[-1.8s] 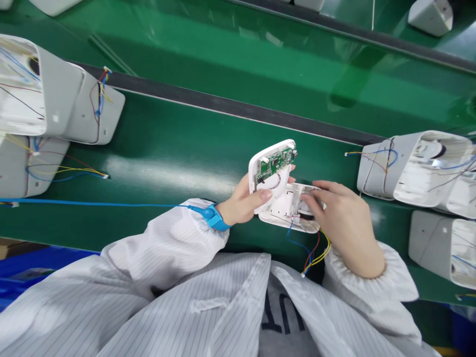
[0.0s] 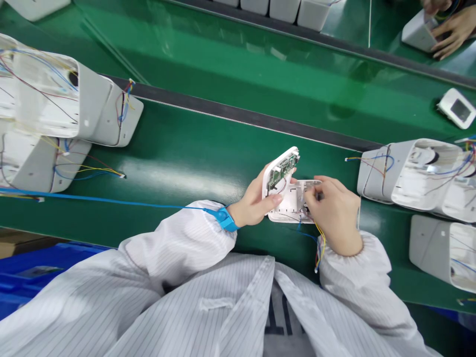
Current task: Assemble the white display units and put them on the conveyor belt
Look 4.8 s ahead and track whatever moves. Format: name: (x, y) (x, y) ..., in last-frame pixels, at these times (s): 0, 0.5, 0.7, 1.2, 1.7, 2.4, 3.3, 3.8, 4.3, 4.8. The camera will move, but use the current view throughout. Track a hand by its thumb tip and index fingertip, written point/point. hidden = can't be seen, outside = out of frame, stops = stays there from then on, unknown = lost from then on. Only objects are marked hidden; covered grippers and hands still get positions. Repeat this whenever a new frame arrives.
right hand: (315, 188)/(312, 194) (320, 183)/(322, 177) (315, 183)/(312, 180) (313, 190)/(310, 189) (314, 187)/(311, 186) (313, 185)/(308, 185) (309, 183)/(304, 183) (309, 184)/(305, 184) (309, 183)/(303, 184) (311, 190)/(305, 188)

